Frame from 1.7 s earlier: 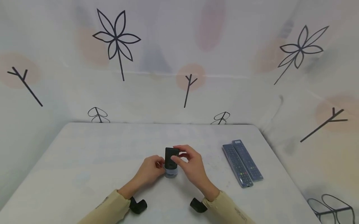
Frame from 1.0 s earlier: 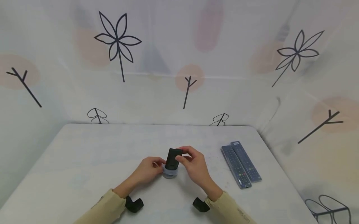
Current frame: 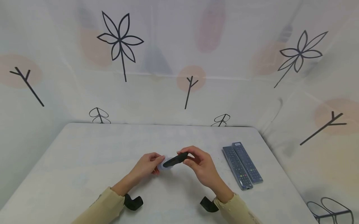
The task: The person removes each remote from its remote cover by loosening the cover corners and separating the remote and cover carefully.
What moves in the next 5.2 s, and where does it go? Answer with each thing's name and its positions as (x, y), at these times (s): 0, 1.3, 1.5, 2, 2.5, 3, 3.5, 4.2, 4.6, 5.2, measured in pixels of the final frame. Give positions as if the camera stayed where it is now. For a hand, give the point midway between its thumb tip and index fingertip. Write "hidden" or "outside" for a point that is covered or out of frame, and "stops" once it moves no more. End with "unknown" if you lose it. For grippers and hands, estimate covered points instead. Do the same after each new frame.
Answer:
black remote control: (173, 162) (176, 150) (176, 151) (177, 153) (178, 154) (179, 155) (180, 157) stops
translucent silicone remote cover: (164, 164) (159, 149) (159, 150) (159, 151) (159, 153) (159, 154) (158, 155) (157, 156) stops
left hand: (169, 159) (156, 148) (156, 149) (157, 150) (156, 151) (155, 153) (153, 156) (151, 156) stops
right hand: (186, 158) (196, 147) (196, 149) (195, 151) (197, 152) (197, 153) (199, 154) stops

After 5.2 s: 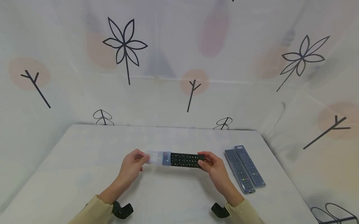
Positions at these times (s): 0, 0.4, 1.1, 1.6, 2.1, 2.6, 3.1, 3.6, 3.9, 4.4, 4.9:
translucent silicone remote cover: (158, 158) (157, 158) (156, 158) (156, 158) (158, 158) (157, 158) (157, 159) (157, 157) (157, 157) (156, 157) (147, 156)
left hand: (152, 158) (152, 158) (150, 158) (150, 158) (151, 158) (151, 158) (151, 159) (150, 157) (149, 157) (148, 156) (142, 154)

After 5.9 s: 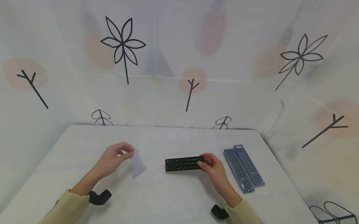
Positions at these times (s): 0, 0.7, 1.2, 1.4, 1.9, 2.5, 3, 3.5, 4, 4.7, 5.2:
black remote control: (185, 164) (177, 171) (172, 174) (171, 174) (168, 175) (162, 173) (157, 172) (155, 170) (152, 170) stops
right hand: (204, 160) (195, 162) (190, 161) (189, 161) (185, 160) (175, 157) (167, 159) (164, 160) (161, 161) (159, 161) (162, 158)

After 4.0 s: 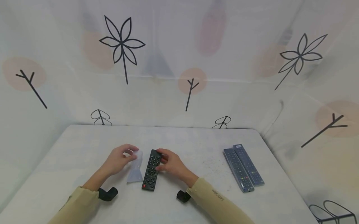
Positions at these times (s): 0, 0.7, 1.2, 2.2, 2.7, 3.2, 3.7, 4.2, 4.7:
right hand: (161, 161) (158, 161) (162, 158) (193, 151) (212, 152) (229, 155) (242, 160) (247, 166) (246, 167)

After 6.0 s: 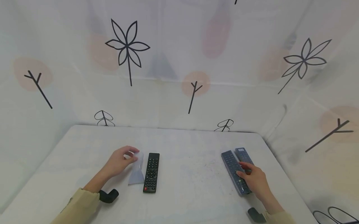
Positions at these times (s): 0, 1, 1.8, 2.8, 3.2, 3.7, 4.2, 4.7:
remote in translucent cover: (236, 173) (223, 172) (210, 174) (194, 176) (187, 177) (184, 180) stops
right hand: (245, 169) (230, 168) (217, 170) (201, 171) (194, 172) (191, 174) (189, 175) (186, 176)

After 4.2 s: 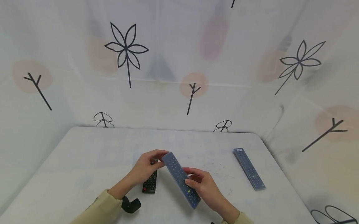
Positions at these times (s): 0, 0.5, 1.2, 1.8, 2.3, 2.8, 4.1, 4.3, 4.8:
remote in translucent cover: (181, 180) (180, 181) (183, 179) (175, 174) (176, 171) stops
left hand: (172, 159) (172, 158) (175, 160) (177, 161) (180, 161) (183, 161) stops
right hand: (188, 175) (185, 176) (184, 176) (186, 169) (186, 161) (186, 161) (186, 161) (187, 161) (190, 160)

